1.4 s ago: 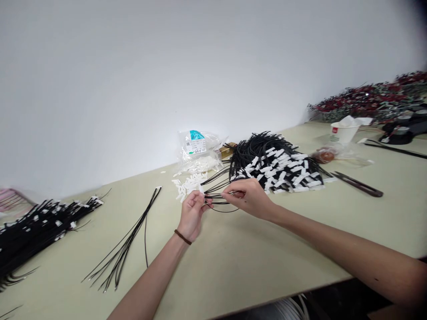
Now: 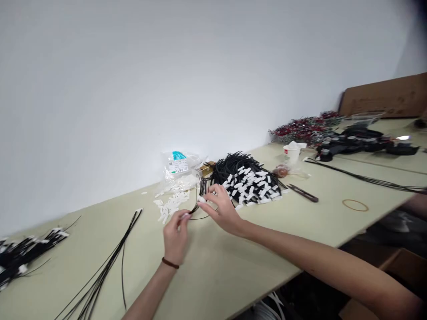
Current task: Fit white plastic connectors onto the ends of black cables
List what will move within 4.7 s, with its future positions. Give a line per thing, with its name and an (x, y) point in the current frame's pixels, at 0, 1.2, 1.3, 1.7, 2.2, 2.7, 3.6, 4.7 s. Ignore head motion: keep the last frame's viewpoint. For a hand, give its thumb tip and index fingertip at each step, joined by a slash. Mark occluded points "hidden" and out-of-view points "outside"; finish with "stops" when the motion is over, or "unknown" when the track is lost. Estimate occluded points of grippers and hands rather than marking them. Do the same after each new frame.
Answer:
looped black cable bundle with white connectors: (202, 197) (232, 175) hidden hidden hidden hidden hidden hidden
bundle of long black cables: (107, 267) (103, 285) (129, 271) (221, 263) (217, 269) (213, 276) (205, 280) (209, 272)
small white plastic connector: hidden hidden hidden hidden hidden hidden (175, 211) (194, 216)
left hand: (186, 215)/(186, 213) (143, 228)/(143, 228) (148, 224)/(148, 225) (197, 220)/(197, 216) (182, 211)/(183, 214) (186, 231)/(191, 226) (186, 228)/(191, 233) (194, 221)/(193, 228)
right hand: (201, 202)/(202, 202) (233, 177)/(235, 181) (227, 190)/(229, 195) (188, 213)/(189, 216) unknown

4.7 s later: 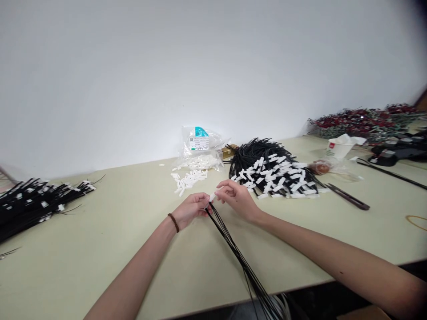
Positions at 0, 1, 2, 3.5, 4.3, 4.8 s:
small white plastic connector: (214, 194) (212, 189) (206, 186) (213, 191) (209, 189) (202, 188)
left hand: (215, 198)/(212, 205) (214, 193)/(211, 198) (210, 190)/(209, 195) (215, 194)/(214, 202) (213, 192)/(210, 199) (205, 191)/(205, 196)
right hand: (216, 194)/(217, 193) (219, 200)/(214, 200) (226, 191)/(224, 193) (223, 197)/(227, 203) (219, 206)/(212, 207) (264, 149)/(262, 150)

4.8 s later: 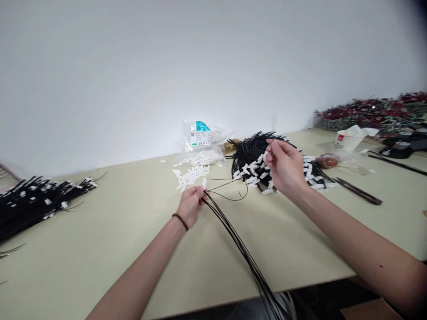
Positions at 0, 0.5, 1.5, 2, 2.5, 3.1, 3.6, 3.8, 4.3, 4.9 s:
small white plastic connector: (204, 183) (210, 182) (212, 184) (216, 187) (212, 183) (214, 184) (214, 184) (214, 184) (211, 182) (208, 182)
left hand: (207, 186)/(208, 192) (213, 185)/(213, 191) (215, 186)/(215, 192) (219, 188)/(218, 194) (215, 187)/(214, 193) (217, 189)/(216, 194) (218, 189)/(216, 194) (217, 188)/(215, 194) (215, 186)/(214, 193) (212, 185)/(211, 192)
right hand: (269, 142)/(267, 143) (229, 184)/(234, 193) (229, 185)/(232, 191) (227, 187)/(228, 195) (222, 199)/(218, 199) (221, 195)/(220, 198) (222, 194)/(221, 198) (223, 194)/(221, 197) (227, 188)/(221, 188) (247, 166)/(244, 167)

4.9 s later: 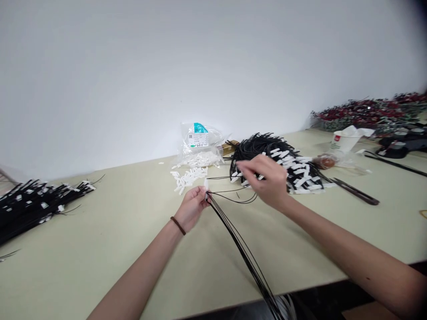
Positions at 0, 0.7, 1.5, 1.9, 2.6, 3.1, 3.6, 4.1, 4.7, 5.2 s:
small white plastic connector: (206, 184) (208, 184) (218, 191) (219, 192) (216, 189) (217, 191) (216, 189) (217, 190) (218, 192) (211, 187)
left hand: (209, 187)/(209, 194) (212, 188)/(211, 195) (220, 194)/(217, 203) (221, 194)/(217, 203) (219, 192)/(216, 201) (221, 194)/(217, 202) (219, 192)/(216, 201) (221, 193)/(217, 202) (222, 195)/(217, 203) (216, 191)/(214, 197)
right hand: (244, 167)/(240, 168) (229, 185)/(228, 187) (225, 193)/(226, 199) (224, 190)/(226, 197) (225, 188)/(224, 192) (226, 190)/(228, 194) (225, 187)/(224, 193) (225, 189)/(226, 194) (224, 190)/(226, 194) (220, 202)/(214, 205)

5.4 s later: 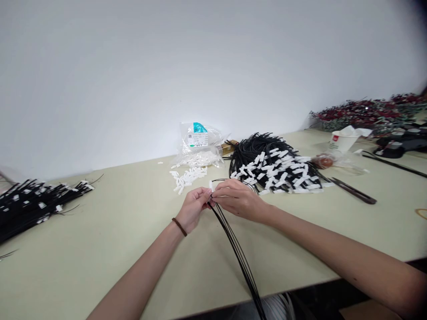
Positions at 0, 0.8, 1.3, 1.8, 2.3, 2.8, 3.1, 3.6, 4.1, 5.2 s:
right hand: (219, 202)/(214, 204) (240, 163)/(238, 166) (234, 173)/(230, 175) (229, 180)/(230, 184) (230, 181)/(231, 186) (230, 181)/(232, 186) (227, 185)/(230, 189) (227, 189)/(230, 195) (227, 189)/(227, 194) (228, 192)/(232, 197)

